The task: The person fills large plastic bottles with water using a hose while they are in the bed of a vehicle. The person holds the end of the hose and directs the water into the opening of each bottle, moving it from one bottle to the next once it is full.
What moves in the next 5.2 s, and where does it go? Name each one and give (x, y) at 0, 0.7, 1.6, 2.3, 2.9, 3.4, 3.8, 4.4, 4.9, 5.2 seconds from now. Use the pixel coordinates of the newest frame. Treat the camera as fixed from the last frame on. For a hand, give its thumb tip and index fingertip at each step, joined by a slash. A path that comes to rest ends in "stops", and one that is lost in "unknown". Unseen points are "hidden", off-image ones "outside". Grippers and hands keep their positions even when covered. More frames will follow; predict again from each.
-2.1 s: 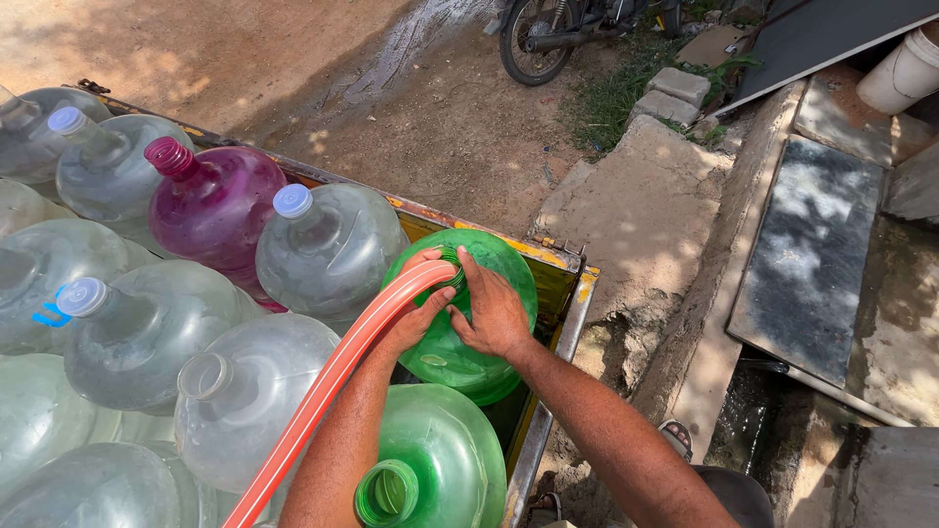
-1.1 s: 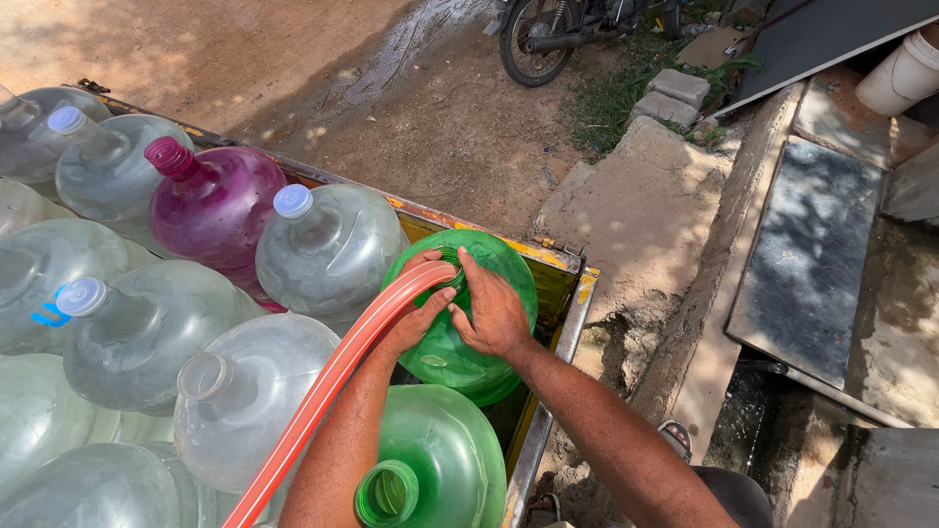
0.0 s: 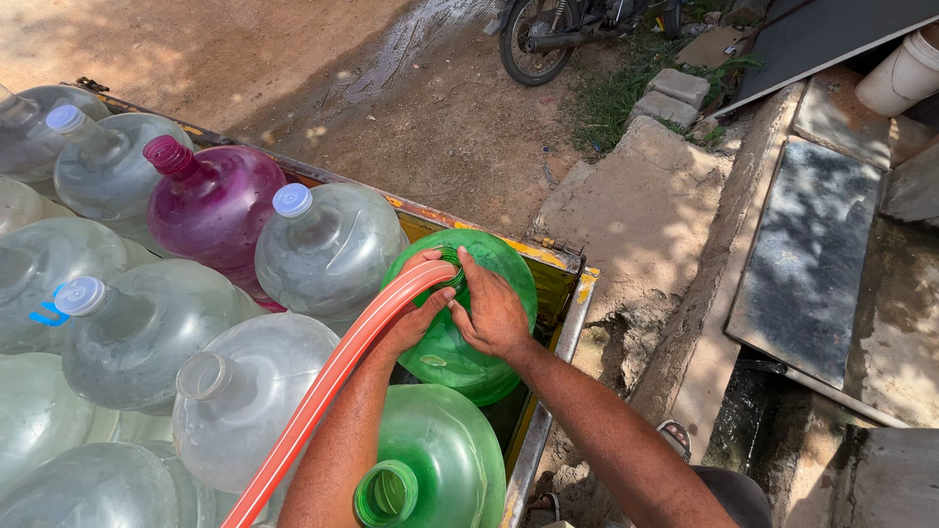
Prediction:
orange hose with white stripes: (330, 378) (330, 379) (329, 378) (331, 377) (332, 377) (330, 377) (315, 397) (297, 423) (273, 446) (270, 443)
left hand: (453, 295)/(449, 269) (453, 296)/(448, 269) (451, 296)/(445, 265) (452, 295)/(445, 263) (452, 295)/(449, 270) (452, 295)/(448, 268) (452, 291)/(449, 265) (452, 289)/(444, 259) (444, 276)/(428, 251) (439, 277)/(429, 253)
right hand: (453, 305)/(464, 246) (451, 309)/(464, 246) (450, 311)/(464, 247) (451, 310)/(466, 246) (451, 310)/(466, 247) (451, 308)/(465, 245) (453, 306)/(466, 241) (478, 284)/(484, 226) (539, 337)/(548, 298) (564, 404)/(573, 359)

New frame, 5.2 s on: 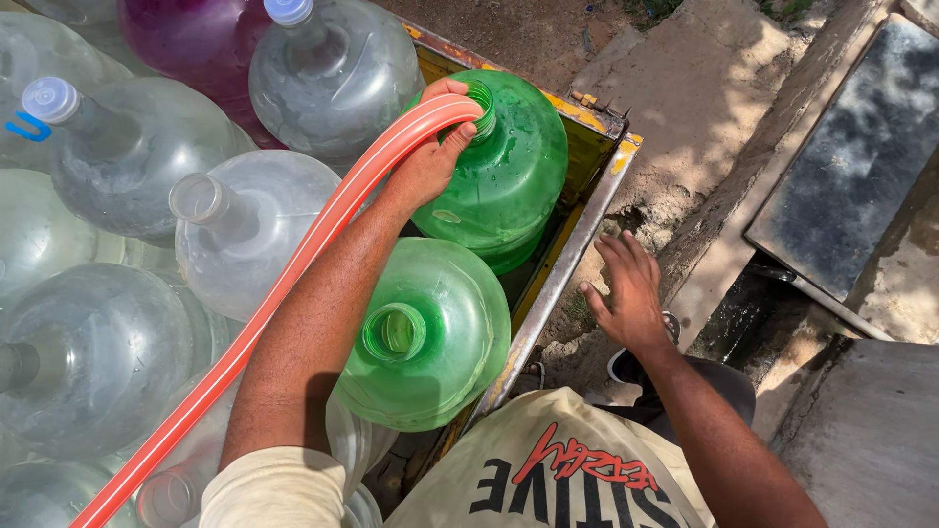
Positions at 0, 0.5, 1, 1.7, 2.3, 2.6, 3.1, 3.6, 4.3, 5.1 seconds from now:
orange hose with white stripes: (291, 276) (252, 327) (237, 349) (248, 332) (288, 283) (295, 271) (286, 236) (270, 211) (317, 242) (326, 224)
left hand: (477, 127)/(469, 99) (472, 126)/(470, 98) (466, 128)/(466, 81) (472, 127)/(465, 76) (474, 119)/(466, 91) (474, 114)/(474, 98) (459, 95)/(454, 69) (442, 70)/(438, 47) (473, 117)/(478, 107) (462, 135)/(442, 74)
right hand: (583, 285)/(601, 241) (515, 350)/(519, 303) (428, 362)/(411, 289) (432, 358)/(414, 300) (435, 362)/(419, 305) (439, 362)/(423, 303) (442, 365)/(425, 311) (443, 365)/(425, 311) (439, 360)/(421, 308) (442, 356)/(422, 305)

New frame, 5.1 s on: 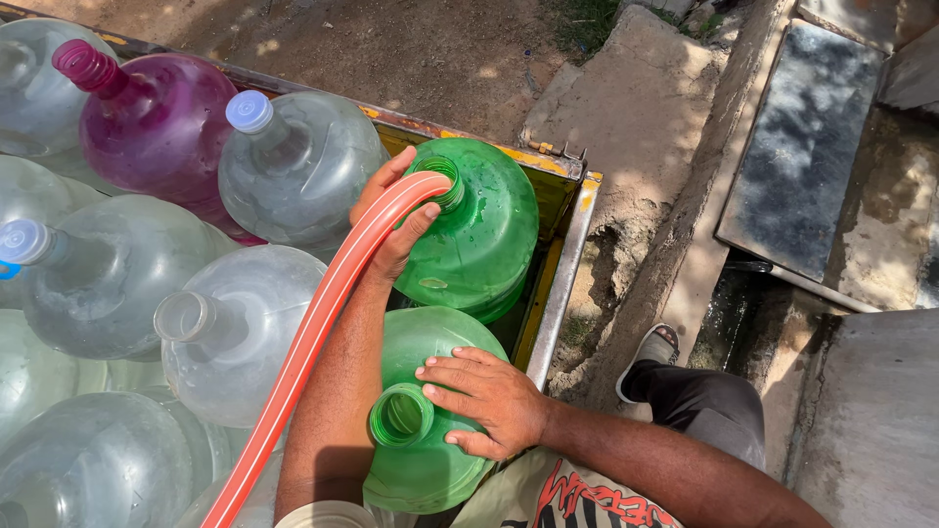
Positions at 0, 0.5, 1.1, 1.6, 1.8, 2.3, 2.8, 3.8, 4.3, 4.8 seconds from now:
left hand: (437, 211)/(407, 156) (421, 198)/(411, 167) stops

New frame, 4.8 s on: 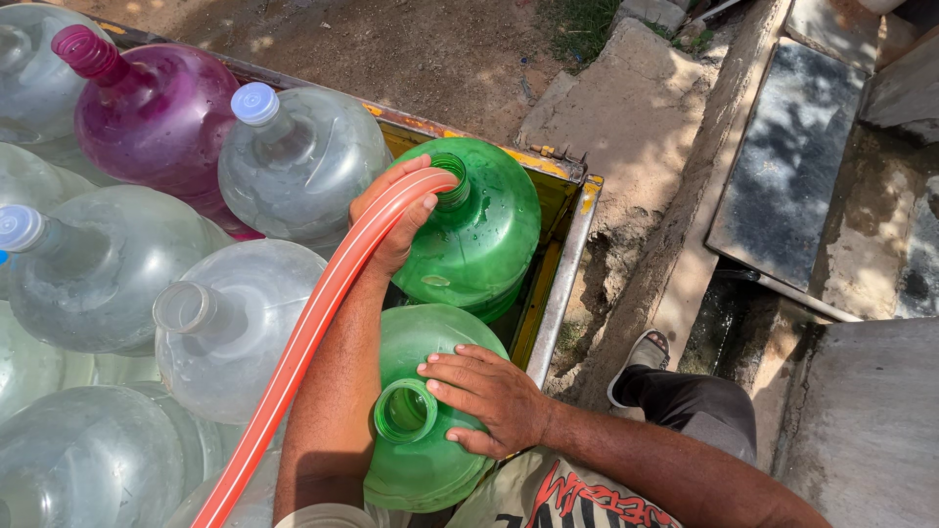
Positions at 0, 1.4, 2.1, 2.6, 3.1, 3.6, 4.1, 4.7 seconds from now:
right hand: (455, 434)/(429, 384) (489, 316)/(463, 231) (493, 314)/(463, 232) (492, 316)/(465, 233) (492, 315)/(464, 233) (491, 315)/(465, 233) (491, 315)/(464, 233) (494, 316)/(459, 241)

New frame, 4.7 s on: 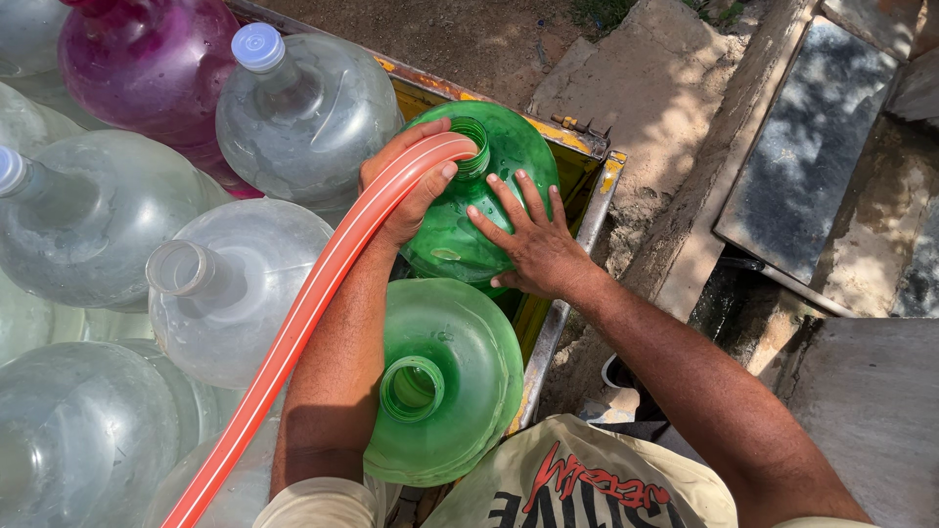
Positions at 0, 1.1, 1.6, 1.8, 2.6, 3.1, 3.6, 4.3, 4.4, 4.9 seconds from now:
orange hose with white stripes: (308, 305) (296, 317) (268, 302) (269, 302) (261, 301) (261, 306) (261, 308) (212, 337) (144, 367) outside
left hand: (451, 167)/(452, 137) (446, 164)/(437, 124) (425, 131)/(419, 101) (423, 126)/(416, 102) (415, 121)/(403, 89) (418, 126)/(406, 94) (414, 125)/(403, 95) (410, 164)/(403, 131) (377, 194)/(374, 155) (303, 418)/(301, 374)
right hand: (501, 293)/(469, 214) (490, 290)/(464, 213) (487, 290)/(465, 214) (490, 290)/(465, 215) (493, 293)/(467, 218) (490, 293)/(466, 218) (493, 293)/(467, 218) (493, 289)/(464, 214) (493, 287)/(464, 211) (482, 281)/(452, 204)

